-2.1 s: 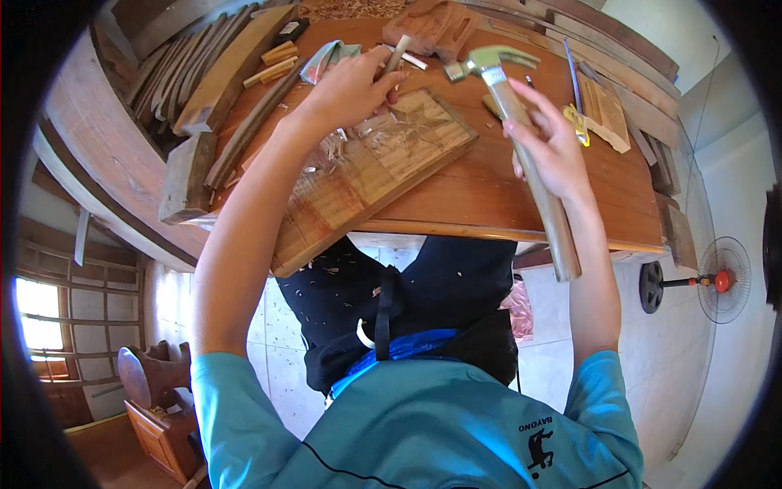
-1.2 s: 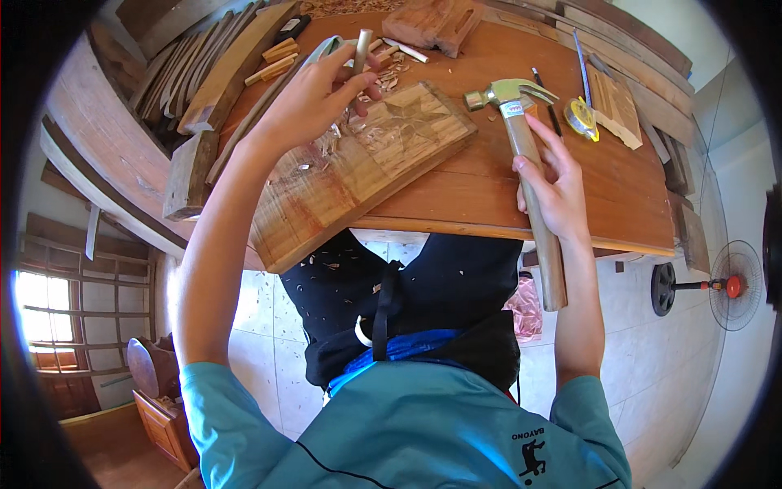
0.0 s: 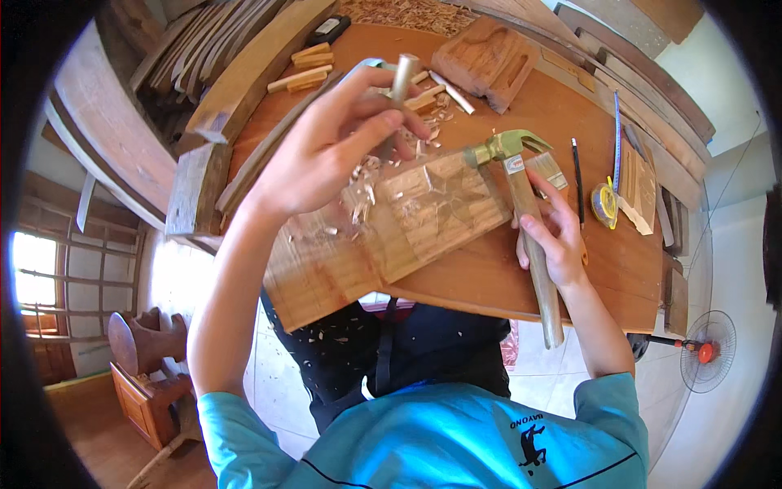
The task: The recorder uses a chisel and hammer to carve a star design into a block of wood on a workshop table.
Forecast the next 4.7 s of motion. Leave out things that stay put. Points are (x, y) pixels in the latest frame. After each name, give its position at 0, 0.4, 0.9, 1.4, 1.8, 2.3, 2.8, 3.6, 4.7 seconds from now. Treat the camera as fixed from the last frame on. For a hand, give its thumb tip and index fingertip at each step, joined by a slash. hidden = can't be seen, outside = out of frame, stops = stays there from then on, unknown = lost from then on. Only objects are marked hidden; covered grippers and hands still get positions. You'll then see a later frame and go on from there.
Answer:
claw hammer with wooden handle: (524, 200) (527, 191) (524, 189) (527, 197) (525, 199) (521, 198) (518, 199) (527, 168) (528, 172)
chisel with pale handle: (397, 104) (200, 293) (241, 233) (241, 223) (237, 217) (234, 219) (238, 219) (438, 125) (459, 143)
wood block with star carving: (379, 232) (379, 232) (385, 215) (386, 210) (383, 209) (383, 211) (379, 214) (396, 255) (396, 255)
left hand: (394, 116)/(413, 91) (198, 297)/(201, 281) (253, 215)/(249, 233) (251, 206)/(247, 224) (249, 204)/(243, 220) (247, 207)/(243, 225) (249, 208)/(242, 226) (442, 126)/(453, 118) (454, 142)/(471, 126)
right hand: (524, 223)/(526, 174) (527, 205)/(531, 163) (519, 194)/(521, 154) (516, 197)/(521, 155) (515, 196)/(521, 153) (514, 198)/(521, 156) (504, 201)/(514, 159) (523, 175)/(526, 139) (522, 174)/(532, 141)

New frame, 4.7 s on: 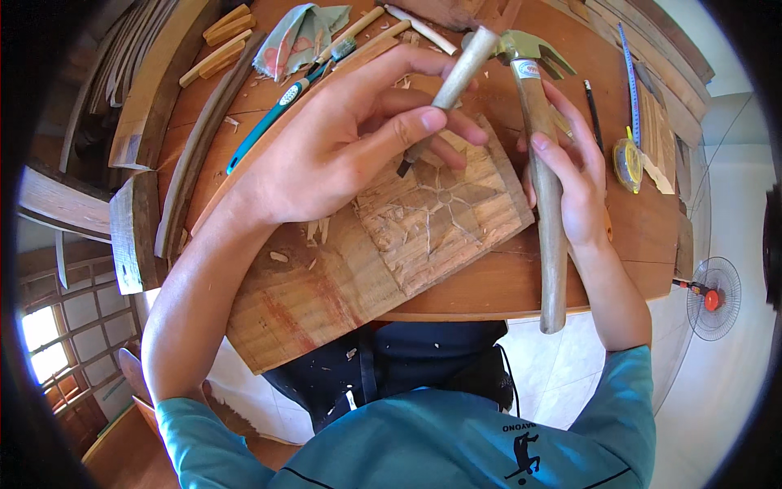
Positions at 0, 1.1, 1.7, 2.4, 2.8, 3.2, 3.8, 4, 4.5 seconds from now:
claw hammer with wooden handle: (540, 132) (627, 195) (633, 201) (600, 217) (626, 222) (637, 223) (589, 230) (621, 224) (646, 235)
chisel with pale handle: (442, 106) (488, 150) (485, 162) (463, 162) (466, 163) (466, 168) (436, 178) (464, 160) (485, 144)
left hand: (434, 108)/(458, 77) (487, 158)/(499, 150) (478, 170)/(484, 154) (465, 169)/(474, 158) (465, 173)/(476, 164) (458, 177)/(466, 167) (442, 183)/(452, 182) (455, 176)/(471, 177) (475, 157)/(495, 139)
right hand: (535, 138)/(541, 88) (631, 219)/(640, 148) (630, 216)/(637, 156) (608, 235)/(622, 167) (621, 236)/(640, 174) (622, 239)/(645, 179) (586, 251)/(608, 182) (611, 237)/(634, 173) (636, 252)/(662, 184)

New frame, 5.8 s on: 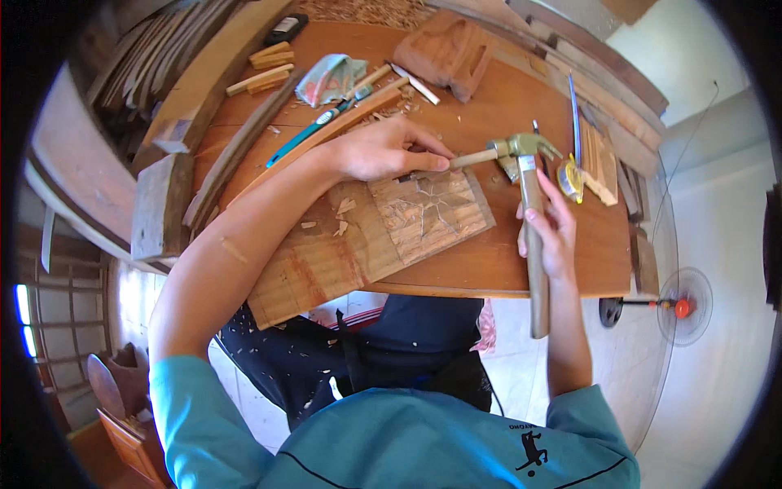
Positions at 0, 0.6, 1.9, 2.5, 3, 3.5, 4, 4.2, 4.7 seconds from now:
claw hammer with wooden handle: (533, 207) (530, 205) (535, 203) (520, 204) (529, 206) (548, 205) (552, 208) (557, 212) (539, 228)
chisel with pale handle: (448, 164) (446, 155) (451, 169) (436, 164) (437, 170) (443, 164) (438, 169) (432, 170) (426, 175)
left hand: (448, 171)/(447, 164) (445, 162)/(443, 151) (447, 172)/(450, 163) (431, 170)/(428, 166) (432, 172)/(431, 168) (432, 171)/(430, 166) (430, 171)/(429, 168) (425, 171)/(425, 169) (422, 176)/(425, 170)
right hand: (528, 212)/(538, 171) (525, 205)/(535, 166) (529, 204)/(542, 172) (513, 214)/(522, 173) (523, 213)/(535, 173) (548, 205)/(557, 165) (543, 212)/(551, 173) (544, 218)/(553, 178) (526, 229)/(535, 189)

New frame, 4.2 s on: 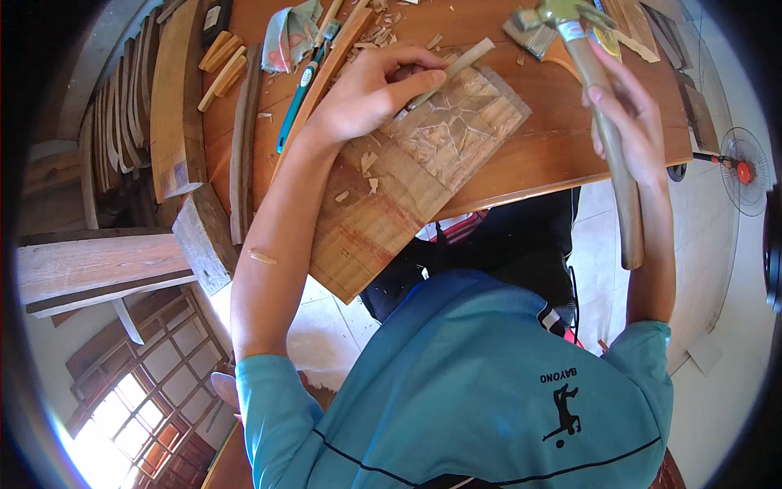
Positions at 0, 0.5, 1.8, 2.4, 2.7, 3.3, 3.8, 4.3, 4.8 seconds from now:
claw hammer with wooden handle: (596, 88) (582, 111) (561, 97) (559, 94) (557, 96) (553, 96) (555, 96) (572, 86) (593, 78)
chisel with pale handle: (442, 77) (438, 86) (418, 82) (412, 84) (401, 77) (405, 46) (425, 55) (439, 48) (461, 64)
left hand: (434, 83)/(434, 77) (433, 91)/(434, 79) (422, 94)/(422, 99) (414, 86)/(407, 102) (400, 66)/(400, 95) (407, 56)/(405, 39) (425, 61)/(431, 49) (443, 56)/(452, 46) (466, 69)/(466, 59)
right hand: (584, 98)/(580, 49) (567, 116)/(565, 66) (559, 108)/(553, 55) (550, 105)/(544, 52) (549, 106)/(551, 60) (546, 108)/(548, 60) (549, 109)/(551, 60) (568, 98)/(568, 50) (593, 90)/(588, 32)

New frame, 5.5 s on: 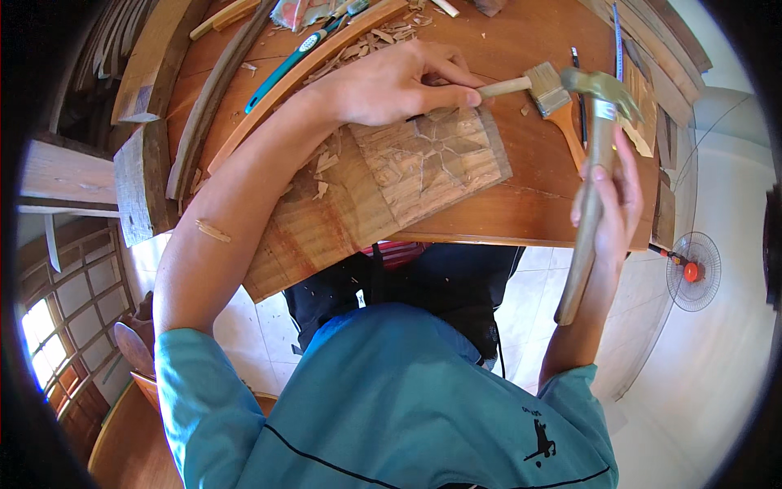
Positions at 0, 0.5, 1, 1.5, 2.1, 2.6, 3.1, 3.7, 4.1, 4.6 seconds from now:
claw hammer with wooden handle: (600, 164) (587, 159) (610, 153) (600, 151) (599, 145) (596, 151) (583, 154) (594, 162) (597, 157) (601, 153)
chisel with pale handle: (470, 97) (466, 87) (474, 90) (466, 92) (461, 91) (455, 96) (436, 93) (450, 74) (449, 70) (456, 76)
left hand: (470, 108)/(468, 97) (467, 95)/(470, 87) (472, 98)/(472, 93) (467, 101)/(462, 90) (459, 100)/(454, 91) (450, 102)/(449, 90) (439, 95)/(442, 95) (453, 81)/(461, 75) (445, 78)/(449, 73) (454, 84)/(466, 67)
right hand: (586, 173)/(602, 128) (583, 169)/(598, 117) (597, 158)/(612, 110) (593, 155)/(606, 108) (590, 150)/(600, 105) (583, 158)/(596, 109) (577, 160)/(587, 110) (589, 167)/(604, 122) (589, 168)/(606, 114) (593, 165)/(607, 107)

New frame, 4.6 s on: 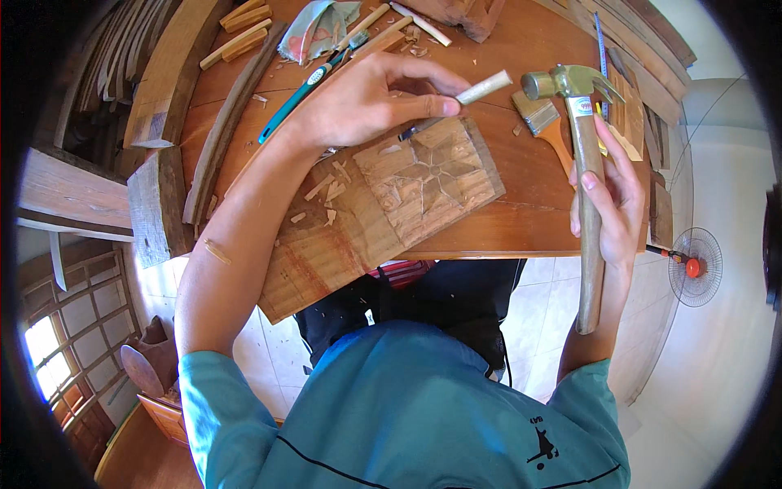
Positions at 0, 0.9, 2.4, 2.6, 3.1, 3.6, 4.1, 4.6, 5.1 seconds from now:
claw hammer with wooden handle: (589, 164) (593, 153) (557, 165) (553, 165) (565, 156) (549, 181) (545, 183) stops
chisel with pale handle: (453, 104) (456, 112) (434, 121) (426, 126) (447, 84) (373, 138) (389, 127) (408, 115) (428, 102)
left hand: (451, 112)/(461, 95) (460, 119)/(453, 105) (440, 128)/(439, 114) (434, 129)/(429, 119) (443, 90)/(454, 90) (383, 157)/(382, 130) (241, 48)/(246, 25) outside (425, 113)/(441, 90)
right hand: (581, 176)/(592, 121) (582, 160)/(593, 112) (553, 174)/(558, 124) (556, 172)/(563, 123) (560, 163)/(569, 116) (541, 189)/(555, 146) (539, 192)/(554, 148) (539, 195)/(555, 152) (534, 195)/(551, 150)

